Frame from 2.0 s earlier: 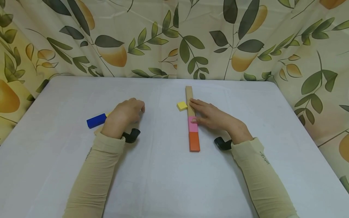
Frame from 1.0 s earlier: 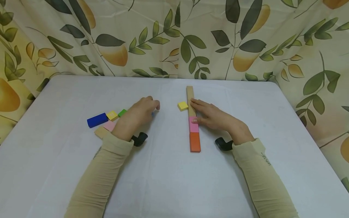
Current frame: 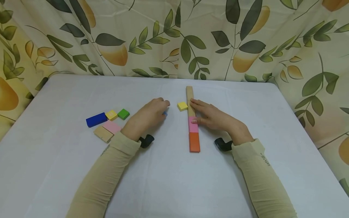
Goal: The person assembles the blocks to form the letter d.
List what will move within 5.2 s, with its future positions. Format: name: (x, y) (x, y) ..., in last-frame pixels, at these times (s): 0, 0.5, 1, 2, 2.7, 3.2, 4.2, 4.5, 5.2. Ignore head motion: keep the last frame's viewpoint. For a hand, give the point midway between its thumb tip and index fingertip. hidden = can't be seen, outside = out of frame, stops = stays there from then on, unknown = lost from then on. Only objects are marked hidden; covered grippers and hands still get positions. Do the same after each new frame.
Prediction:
light blue square block: (164, 113) (171, 111) (178, 110) hidden hidden hidden (176, 107) stops
left hand: (174, 111) (180, 109) (184, 109) (186, 107) (187, 106) (187, 108) (183, 105) (178, 103) (159, 104)

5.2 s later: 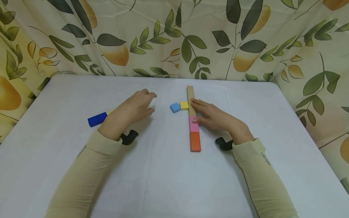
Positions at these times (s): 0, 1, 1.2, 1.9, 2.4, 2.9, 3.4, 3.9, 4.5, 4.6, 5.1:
green square block: (126, 113) (126, 113) (126, 113) (127, 114) (129, 114) (136, 111) (145, 111) (154, 110) (164, 109) (164, 109) (169, 111)
left hand: (160, 103) (136, 109) (135, 113) (133, 114) (135, 115) (143, 114) (154, 115) (163, 113) (173, 112) (174, 112) (177, 111)

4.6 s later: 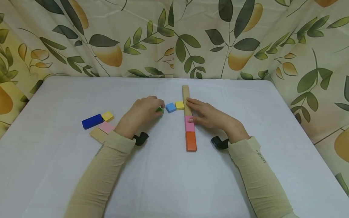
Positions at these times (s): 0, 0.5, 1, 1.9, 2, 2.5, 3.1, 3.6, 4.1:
green square block: (159, 110) (164, 111) (165, 111) (166, 110) (166, 110) (165, 110) (162, 111) stops
left hand: (169, 112) (172, 111) (175, 111) (174, 111) (173, 110) (172, 112) (169, 105) (163, 100) (148, 101)

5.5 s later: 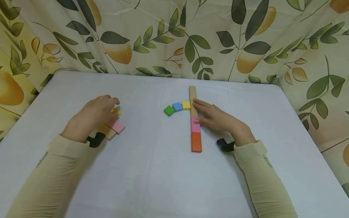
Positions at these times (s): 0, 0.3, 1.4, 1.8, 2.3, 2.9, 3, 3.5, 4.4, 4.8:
yellow square block: (116, 112) (117, 112) (122, 109) (129, 109) (139, 110) (151, 111) (154, 111) (160, 114) (166, 115) (167, 115)
left hand: (124, 110) (125, 112) (130, 109) (137, 108) (148, 109) (158, 110) (161, 111) (167, 113) (174, 116) (175, 116)

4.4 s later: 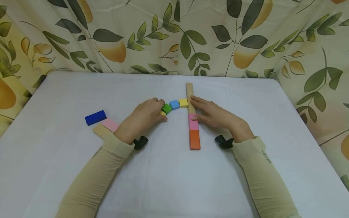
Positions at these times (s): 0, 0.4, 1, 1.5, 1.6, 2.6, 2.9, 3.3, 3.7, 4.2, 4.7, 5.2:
light pink rectangular block: (111, 125) (111, 125) (111, 125) (111, 125) (111, 125) (111, 125) (111, 125) (111, 125) (111, 125) (114, 131) (116, 131) (122, 130)
left hand: (171, 114) (172, 114) (171, 113) (166, 105) (164, 103) (135, 102) (128, 103) (123, 107) (125, 118) (127, 126) (126, 130) (130, 127)

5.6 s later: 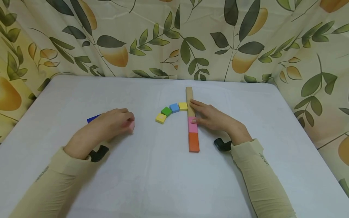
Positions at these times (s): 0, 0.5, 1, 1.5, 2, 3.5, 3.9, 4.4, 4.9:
light pink rectangular block: (130, 126) (138, 126) (147, 127) (153, 127) (153, 129) (157, 130) stops
left hand: (138, 126) (146, 126) (154, 128) (160, 128) (161, 131) (164, 132) (164, 131) (161, 127) (143, 122)

